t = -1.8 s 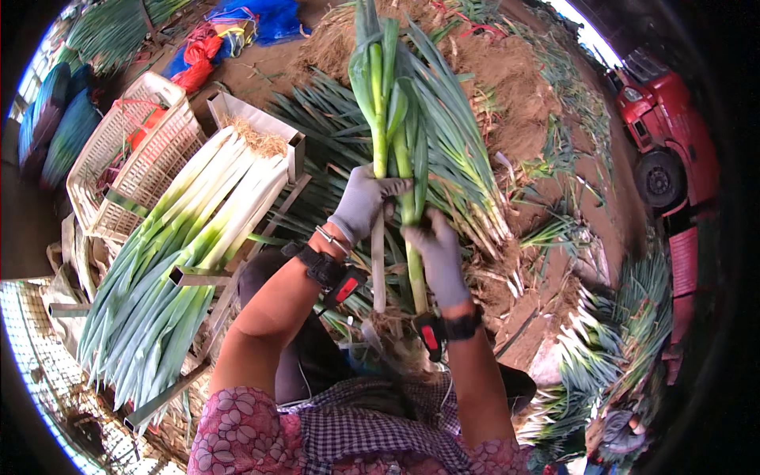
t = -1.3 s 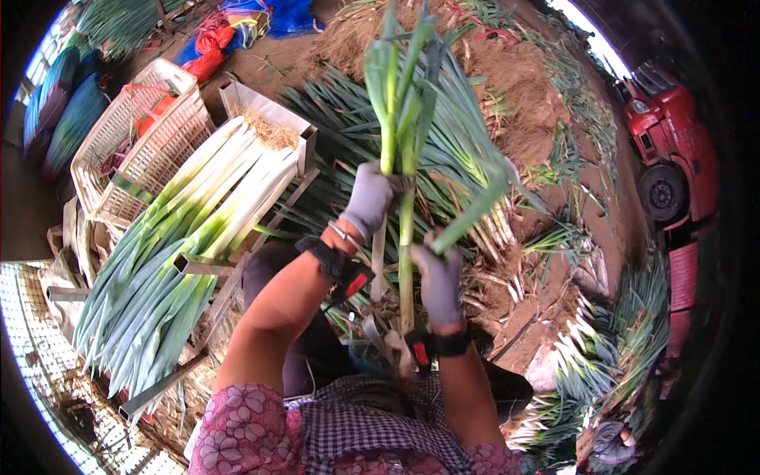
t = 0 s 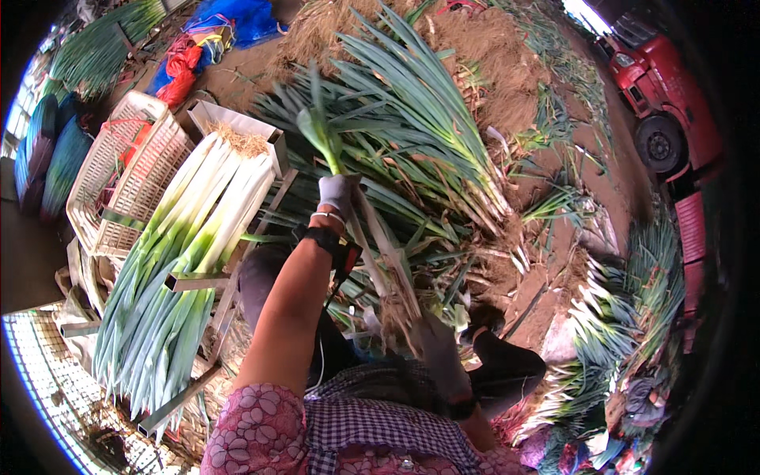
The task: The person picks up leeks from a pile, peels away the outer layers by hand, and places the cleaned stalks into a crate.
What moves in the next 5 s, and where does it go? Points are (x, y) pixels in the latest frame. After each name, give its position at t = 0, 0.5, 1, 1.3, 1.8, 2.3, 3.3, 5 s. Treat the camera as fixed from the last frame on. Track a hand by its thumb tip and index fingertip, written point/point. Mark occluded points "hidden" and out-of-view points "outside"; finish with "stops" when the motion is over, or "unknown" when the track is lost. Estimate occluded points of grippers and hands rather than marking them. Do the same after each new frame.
pair of leeks: (338, 176) (355, 175) (370, 175) (373, 177) (387, 175) (381, 175) (358, 166) (548, 181)
left hand: (361, 173)/(359, 182) (375, 169)/(377, 180) (391, 171)/(392, 180) (398, 176)/(397, 187) (411, 184)/(406, 185) (408, 181)/(405, 185) (373, 164)/(374, 172) (522, 201)/(549, 158)
right hand: (415, 325)/(411, 320) (423, 254)/(433, 231) (432, 226)/(442, 222) (430, 220)/(437, 221) (421, 225)/(428, 228) (417, 223)/(430, 216) (440, 267)/(440, 268) unknown

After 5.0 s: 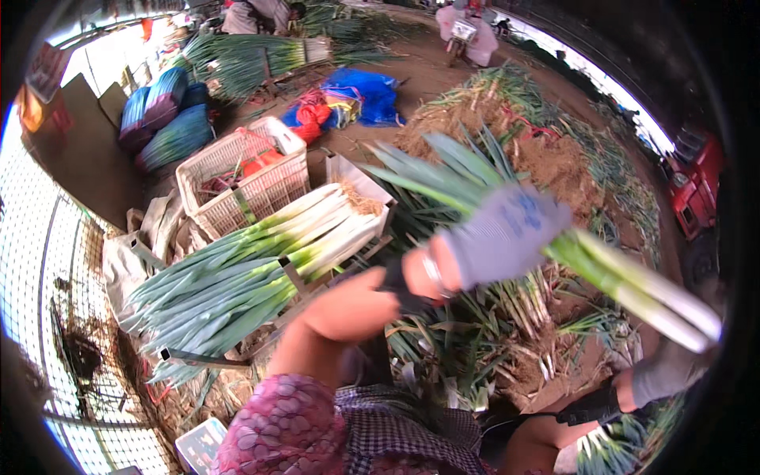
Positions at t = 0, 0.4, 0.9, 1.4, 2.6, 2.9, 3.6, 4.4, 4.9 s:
pair of leeks: (552, 237) (207, 200) (261, 239) hidden hidden hidden hidden hidden hidden
long leek: hidden hidden hidden (490, 268) (494, 289) (497, 251) (461, 246) (460, 229) (461, 235)
left hand: (538, 245)/(549, 220) (197, 206)/(197, 199) (273, 248)/(272, 234) (471, 289)/(483, 269) (486, 304)/(486, 318) (489, 267)/(493, 269) (461, 244)/(460, 249) (470, 242)/(469, 247) (470, 242)/(481, 254)

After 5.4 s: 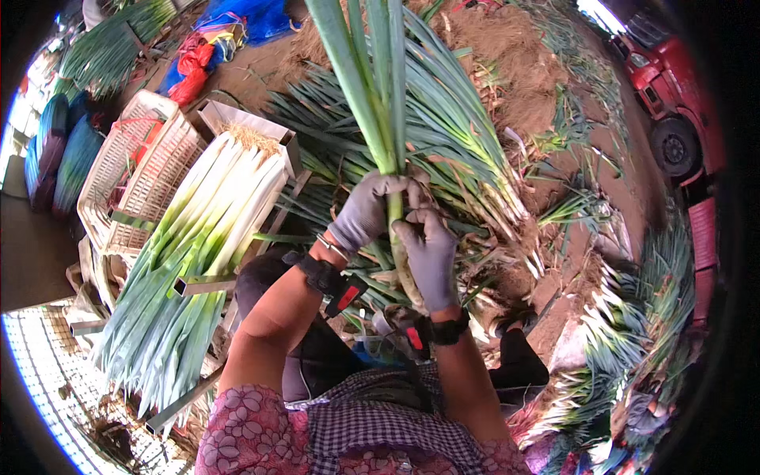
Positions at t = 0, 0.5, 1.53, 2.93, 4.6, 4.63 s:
long leek: (393, 169) (379, 161) (373, 160) (359, 152) (390, 169) (383, 165)
left hand: (398, 173)/(419, 177) (382, 165)/(417, 163) (384, 146)/(387, 145) (391, 157)/(395, 158) (412, 173)/(412, 178) (415, 172)/(414, 175)
right hand: (396, 229)/(408, 225) (402, 227)/(399, 218) (444, 246)/(424, 253) (454, 269)/(459, 260) (422, 202)/(423, 184) (423, 190)/(420, 174)

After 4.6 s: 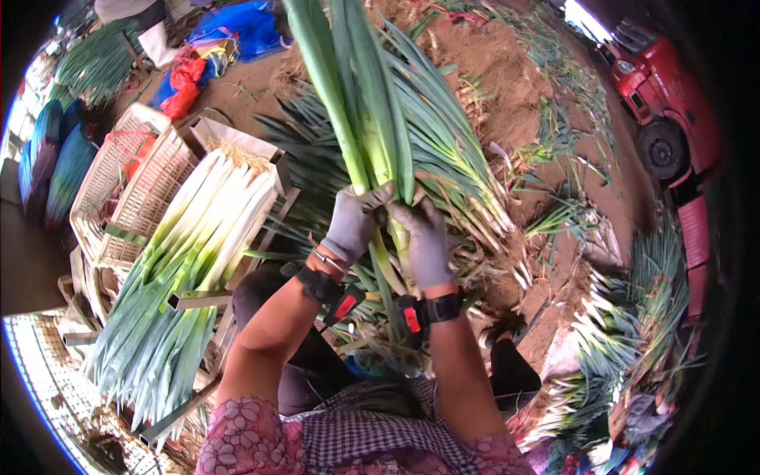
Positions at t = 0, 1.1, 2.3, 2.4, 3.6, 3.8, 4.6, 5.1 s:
long leek: (360, 182) (358, 182) (346, 181) (353, 179) (357, 201) (328, 180) (423, 212) (534, 239)
thick leek: (387, 178) (379, 184) (377, 179) (383, 178) (365, 204) (335, 181) (430, 207) (547, 227)
left hand: (391, 186)/(391, 190) (393, 192)/(392, 193) (377, 189)/(385, 184) (379, 188)/(387, 184) (371, 197)/(368, 206) (346, 173)/(347, 182) (439, 198)/(456, 205) (558, 249)/(574, 215)
right hand: (399, 204)/(396, 189) (386, 252)/(398, 235) (392, 260)/(396, 263) (396, 277)/(400, 278) (444, 378)/(445, 372) (478, 389)/(478, 379) (500, 295)/(504, 274) (687, 353)/(707, 289)

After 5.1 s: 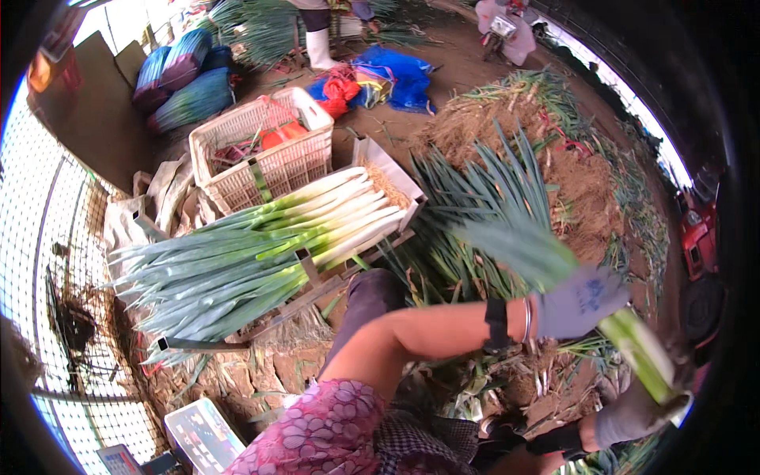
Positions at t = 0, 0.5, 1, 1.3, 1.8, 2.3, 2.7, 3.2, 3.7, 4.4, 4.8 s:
long leek: (588, 303) (246, 201) hidden hidden hidden hidden hidden hidden hidden hidden hidden
thick leek: (596, 297) (250, 195) hidden hidden hidden hidden hidden hidden hidden hidden hidden
leek with curved stalk: hidden hidden hidden hidden (447, 274) (491, 260) (474, 244) (504, 257) (492, 238) (487, 224) (491, 234)
left hand: (598, 315)/(612, 293) (261, 196)/(264, 186) (333, 202)/(339, 181) (487, 277)/(500, 252) (470, 260)/(468, 265) (490, 268)/(492, 269) (481, 244)/(481, 243) (513, 265)/(520, 267) (495, 231)/(501, 235) (494, 216)/(505, 218) (502, 235)/(505, 237)
right hand: (669, 394)/(687, 353) (507, 313)/(499, 301) (452, 349)/(471, 338) (433, 358)/(430, 357) (475, 320)/(477, 322) (489, 337)/(500, 329) (468, 294)/(480, 287) (495, 296)/(493, 292) (467, 369)/(471, 364) (488, 295)/(500, 272) (484, 269)/(489, 277)

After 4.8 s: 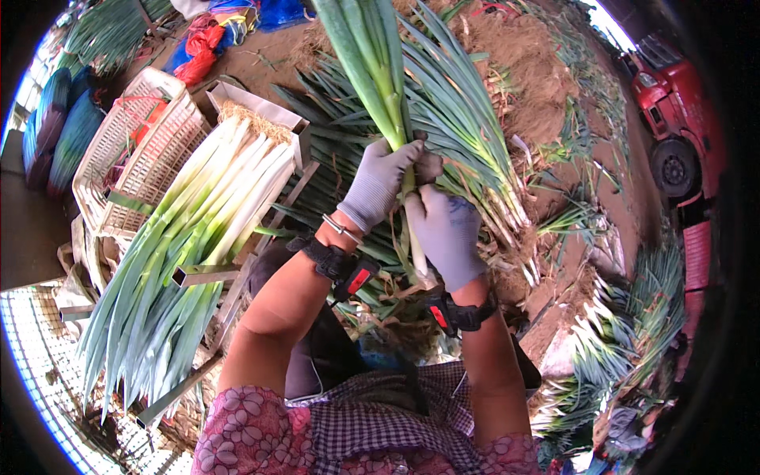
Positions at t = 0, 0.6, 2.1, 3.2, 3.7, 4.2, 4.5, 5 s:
leek with curved stalk: (400, 145) (403, 158) (385, 155) (401, 165) (375, 162) (380, 164) (379, 173) (393, 168)
leek with blemished leaf: hidden hidden hidden hidden (393, 208) (386, 197) (426, 191) (420, 199)
left hand: (416, 142)/(423, 142) (418, 159)/(423, 155) (406, 165)/(404, 178) (418, 173)/(417, 169) (384, 158)/(385, 162) (407, 167)/(405, 172) (406, 175)/(408, 185) (426, 179)/(422, 182)
right hand: (407, 195)/(419, 202) (408, 207)/(416, 203) (424, 313)/(425, 296) (433, 300)/(434, 288) (423, 258)/(431, 241) (427, 250)/(429, 248) (474, 284)/(484, 266) (434, 267)/(446, 249)

